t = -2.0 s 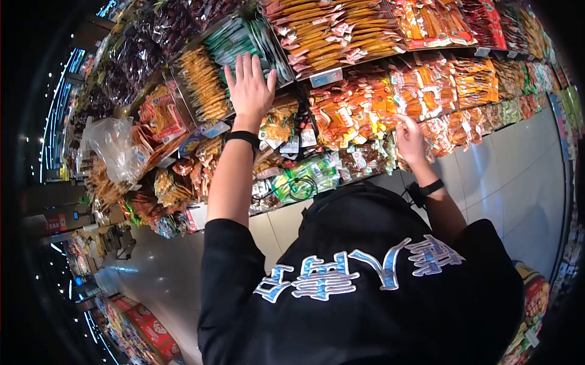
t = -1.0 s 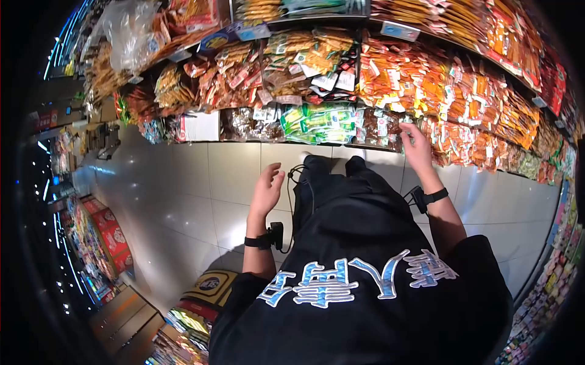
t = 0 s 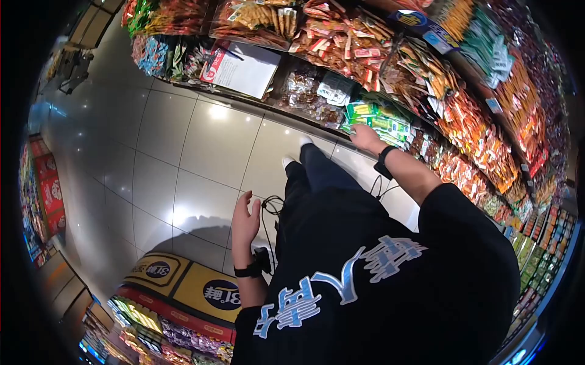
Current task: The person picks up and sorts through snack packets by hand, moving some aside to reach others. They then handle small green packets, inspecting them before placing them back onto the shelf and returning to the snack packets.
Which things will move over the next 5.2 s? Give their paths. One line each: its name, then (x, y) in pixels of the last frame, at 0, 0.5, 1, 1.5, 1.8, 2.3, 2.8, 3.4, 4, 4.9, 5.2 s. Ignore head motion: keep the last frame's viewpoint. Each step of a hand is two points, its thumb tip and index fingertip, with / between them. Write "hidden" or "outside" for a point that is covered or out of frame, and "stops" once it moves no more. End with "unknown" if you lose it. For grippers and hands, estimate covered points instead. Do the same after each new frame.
teal and white snack packets: (335, 89) (324, 90) (327, 90) (329, 91) (331, 91) (276, 127) (309, 193) (430, 235) (470, 191) (479, 39) (483, 39)
right hand: (352, 137)/(353, 132) (335, 98)/(325, 84) (328, 100)/(332, 101) (336, 86)/(337, 86) (336, 102)/(335, 88) (281, 142)/(286, 123) (316, 206)/(326, 182) (436, 247)/(443, 237) (483, 195)/(484, 187) (488, 50)/(490, 39) (484, 43)/(495, 32)

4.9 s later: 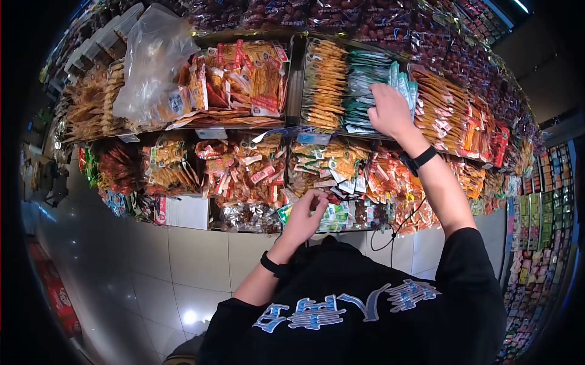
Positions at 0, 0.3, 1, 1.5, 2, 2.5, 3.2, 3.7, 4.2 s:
yellow snack packets with white tops: (168, 153) (168, 153) (168, 153) (168, 153) (168, 153) (168, 153) (160, 150) (165, 151) (148, 170)
left hand: (326, 201)/(324, 199) (328, 198)/(326, 195) (336, 212)/(334, 208) (338, 239)/(336, 233) (348, 283)/(345, 281) (309, 281)/(319, 275) (160, 227)/(163, 223) (157, 228)/(159, 224) (140, 202)/(144, 193)
right hand: (374, 106)/(373, 89) (363, 105)/(372, 79) (354, 105)/(358, 76) (384, 172)/(387, 148) (391, 273)/(391, 270) (364, 267)/(362, 269) (167, 168)/(156, 150) (166, 155)/(159, 144) (144, 178)/(144, 167)

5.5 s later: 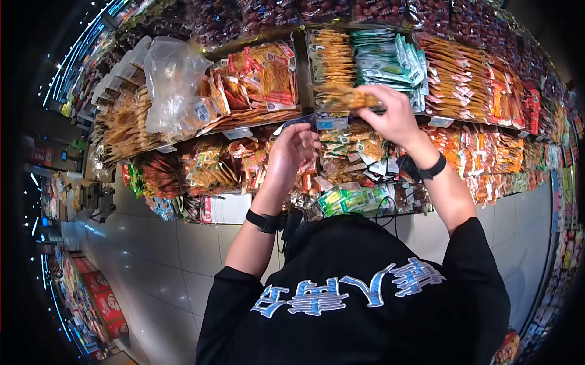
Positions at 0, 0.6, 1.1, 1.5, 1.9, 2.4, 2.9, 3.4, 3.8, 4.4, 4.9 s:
yellow snack packets with white tops: hidden hidden hidden hidden hidden (225, 173) (225, 173) (220, 169) (218, 167) (231, 162) (247, 173)
left hand: (291, 126)/(309, 127) (337, 90)/(334, 88) (338, 97)/(339, 96) (340, 95)/(334, 99) (330, 100)/(326, 92) (261, 190)/(262, 187) (224, 211)/(222, 208) (205, 177)/(195, 181) (209, 173)/(192, 179) (207, 187)/(195, 188) (229, 189)/(232, 190)
right hand: (361, 109)/(361, 89) (349, 108)/(347, 85) (351, 103)/(351, 99) (344, 97)/(351, 101) (353, 104)/(355, 88) (307, 147)/(299, 125) (225, 184)/(233, 163) (222, 181)/(222, 155) (219, 177)/(225, 156) (233, 166)/(237, 148) (252, 176)/(253, 158)

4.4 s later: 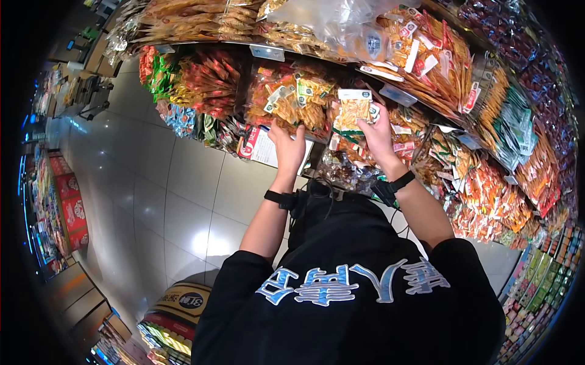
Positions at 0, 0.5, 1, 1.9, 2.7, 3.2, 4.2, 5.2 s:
yellow snack packets with white tops: (353, 114) (380, 141) (424, 170) (442, 175) (489, 192) (509, 132) (503, 130) (503, 130)
small orange snack packet: hidden (347, 143) (324, 120) hidden hidden hidden hidden hidden
yellow snack packets with white tops: (284, 104) (284, 104) (284, 104) hidden hidden hidden hidden (295, 96)
left hand: (301, 127)/(274, 119) (343, 147)/(344, 148) (328, 124)/(325, 128) (419, 156)/(418, 149) (461, 169)/(461, 191) (452, 166)/(455, 172) (379, 128)/(381, 125) (324, 112)/(289, 101)
right hand: (357, 120)/(367, 102) (386, 149)/(391, 128) (428, 181)/(433, 156) (442, 211)/(477, 168) (476, 200)/(492, 183) (497, 130)/(504, 115) (488, 126)/(503, 108) (476, 164)/(490, 139)

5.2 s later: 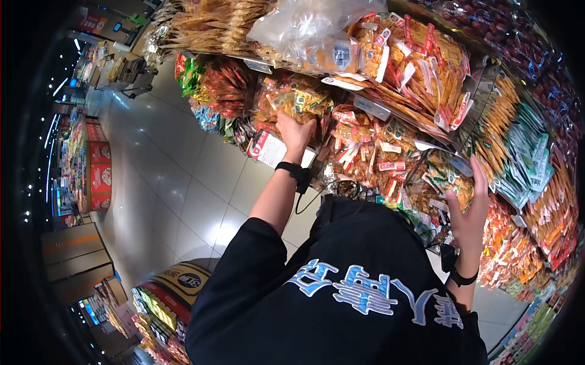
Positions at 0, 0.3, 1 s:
yellow snack packets with white tops: (289, 106) (291, 102) (275, 108)
left hand: (313, 122)/(282, 110) (313, 122)/(285, 101) (287, 114)/(272, 109)
right hand: (449, 189)/(473, 159) (436, 194)/(459, 161) (426, 189)/(442, 157)

